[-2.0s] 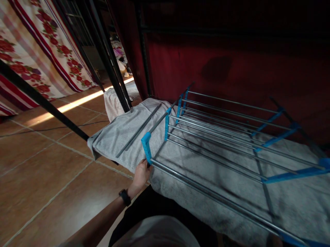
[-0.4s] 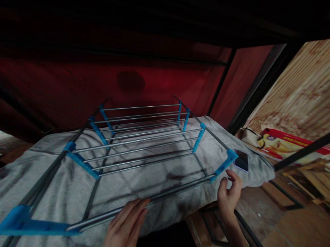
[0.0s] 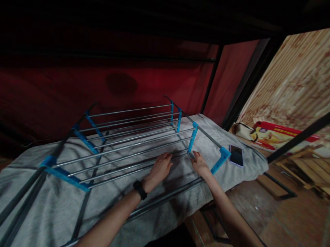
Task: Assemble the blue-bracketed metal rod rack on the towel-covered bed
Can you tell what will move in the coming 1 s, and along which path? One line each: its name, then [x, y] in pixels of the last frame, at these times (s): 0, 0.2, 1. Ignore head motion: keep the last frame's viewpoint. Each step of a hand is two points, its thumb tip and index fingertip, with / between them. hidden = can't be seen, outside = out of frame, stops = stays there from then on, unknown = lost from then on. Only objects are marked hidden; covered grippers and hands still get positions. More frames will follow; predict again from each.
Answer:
left hand: [171, 164]/[173, 157] [174, 158]/[176, 152] [177, 152]/[180, 149]
right hand: [192, 159]/[192, 152] [192, 153]/[192, 146] [188, 150]/[187, 147]

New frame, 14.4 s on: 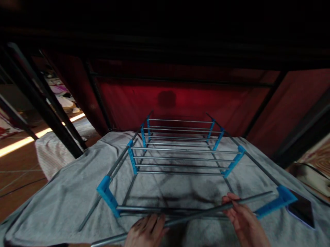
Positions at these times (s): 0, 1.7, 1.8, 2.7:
metal rod rack with blue brackets: [183, 161] [183, 161] [183, 161] [179, 152]
loose metal rod: [188, 218] hidden hidden [179, 189]
right hand: [232, 203]/[229, 197] [247, 200]/[244, 191] [252, 207]/[248, 196] [250, 225]/[249, 219]

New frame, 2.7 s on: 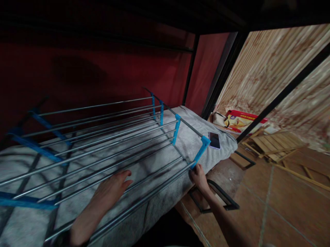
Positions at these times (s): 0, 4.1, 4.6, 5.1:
metal rod rack with blue brackets: [116, 148] hidden hidden [117, 157]
loose metal rod: [126, 190] [139, 186] [141, 181] [132, 182]
left hand: [131, 182]/[133, 180] [146, 190]/[145, 188] [140, 185]/[146, 181] [139, 181]/[147, 176]

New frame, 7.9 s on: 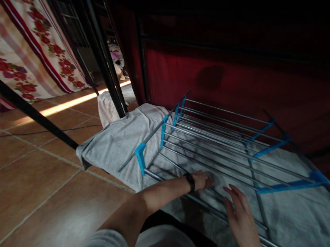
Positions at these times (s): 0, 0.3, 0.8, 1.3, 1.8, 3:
loose metal rod: [203, 183] [204, 183] [203, 184] [202, 181] [214, 183] [204, 176]
left hand: [208, 185]/[208, 187] [208, 187]/[208, 188] [199, 181]/[199, 183] [199, 179]/[198, 182] [197, 177]/[199, 180] [192, 172]/[192, 171]
right hand: [228, 202]/[224, 189] [221, 198]/[217, 187] unknown

